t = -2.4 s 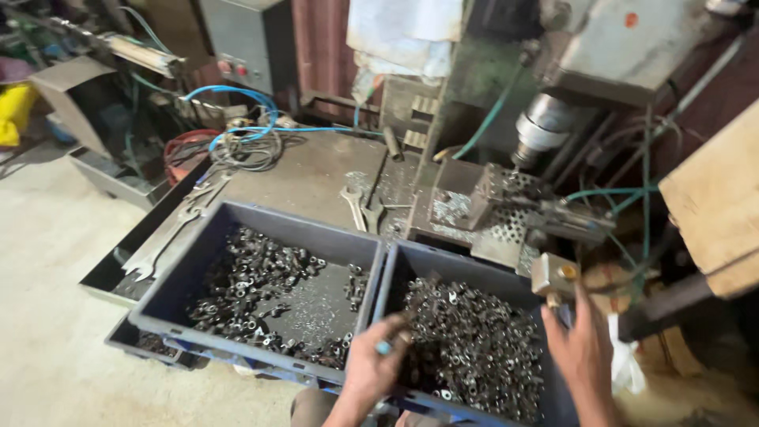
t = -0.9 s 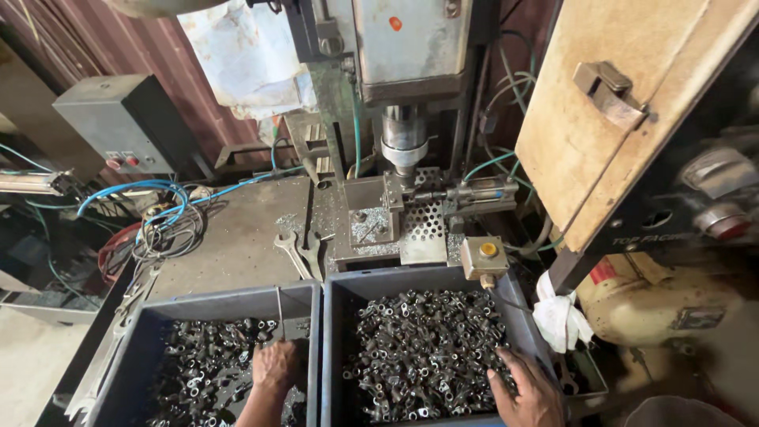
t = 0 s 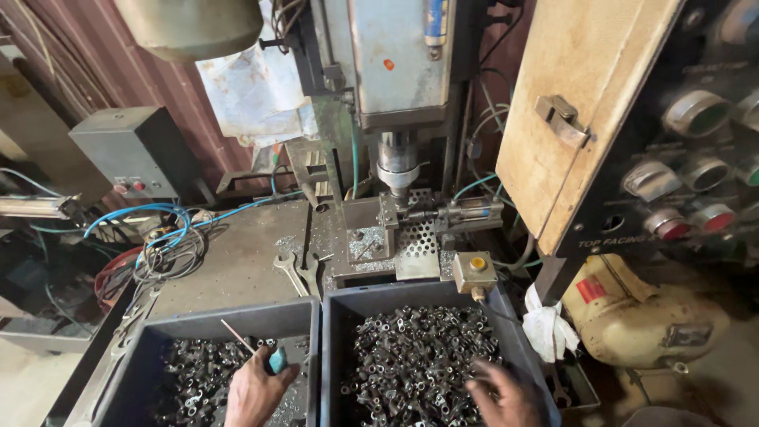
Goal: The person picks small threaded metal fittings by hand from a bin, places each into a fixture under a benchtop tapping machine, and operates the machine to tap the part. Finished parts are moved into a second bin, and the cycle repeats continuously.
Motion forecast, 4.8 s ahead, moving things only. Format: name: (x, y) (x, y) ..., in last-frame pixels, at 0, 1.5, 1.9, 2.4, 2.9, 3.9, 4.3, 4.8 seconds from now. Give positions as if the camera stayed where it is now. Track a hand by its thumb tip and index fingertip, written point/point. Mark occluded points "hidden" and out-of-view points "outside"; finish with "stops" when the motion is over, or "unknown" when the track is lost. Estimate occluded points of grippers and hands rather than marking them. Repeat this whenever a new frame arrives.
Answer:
teal-handled screwdriver: (257, 352) (382, 241) (400, 233) (364, 240) (380, 423) (394, 426) (387, 417) (383, 409)
small dark metal fitting: hidden (514, 365) (513, 370) (518, 361) (435, 260) hidden hidden hidden
left hand: (297, 368)/(281, 360) (382, 242)/(381, 241) (384, 234)/(381, 240) (375, 254)/(376, 248) outside/(377, 393) outside/(385, 394) outside/(379, 388) (380, 425)/(376, 380)
right hand: (468, 385)/(471, 358) (509, 372)/(511, 362) (510, 378)/(510, 367) (512, 365)/(512, 355) (439, 266)/(439, 260) (467, 265)/(474, 248) (471, 275)/(476, 250) (449, 323)/(451, 296)

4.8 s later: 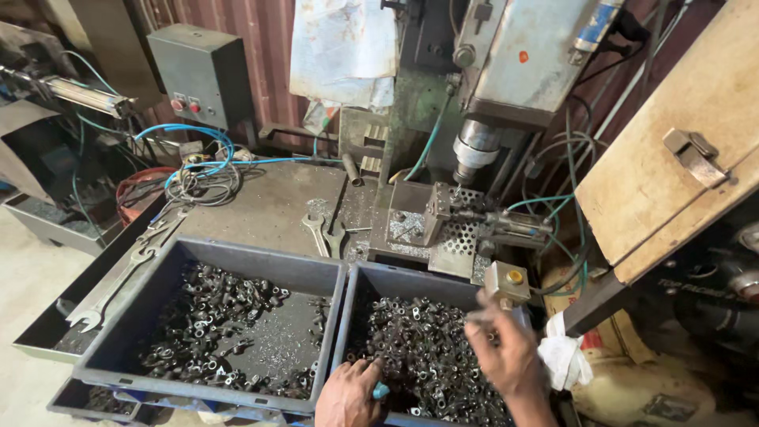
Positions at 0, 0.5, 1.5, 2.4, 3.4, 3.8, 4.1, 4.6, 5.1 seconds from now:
teal-handled screwdriver: (378, 389) (309, 284) (298, 297) (307, 325) (384, 318) (427, 225) (444, 225) (371, 292) (374, 397)
small dark metal fitting: hidden hidden hidden (352, 349) (504, 377) (499, 386) (493, 390) (497, 382) (466, 252)
left hand: (371, 403)/(379, 360) (316, 298)/(314, 281) (299, 323)/(295, 330) (348, 345)/(343, 333) (379, 328)/(387, 301) (418, 229)/(420, 223) (430, 223)/(424, 227) (384, 296)/(385, 290) (370, 403)/(377, 368)
right hand: (471, 327)/(480, 303) (434, 403)/(444, 378) outside/(443, 401) (415, 404)/(425, 361) (494, 381)/(502, 365) (492, 393)/(497, 377) (489, 397)/(492, 385) (494, 387)/(494, 376) (471, 255)/(473, 252)

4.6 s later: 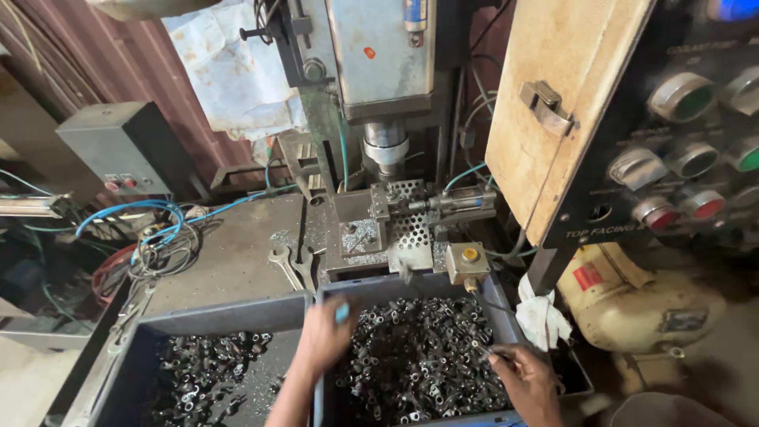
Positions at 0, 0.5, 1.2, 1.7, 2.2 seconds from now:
teal-handled screwdriver: (342, 310) (379, 409) (386, 413) (379, 405) (373, 396)
small dark metal fitting: (496, 353) (427, 238) hidden hidden hidden
left hand: (355, 310)/(355, 303) (376, 416)/(374, 379) (385, 419)/(378, 381) (377, 418)/(373, 380) (375, 402)/(369, 365)
right hand: (494, 359)/(491, 348) (432, 240)/(433, 236) (420, 237)/(422, 224) (470, 267)/(478, 245) (466, 307)/(468, 289)

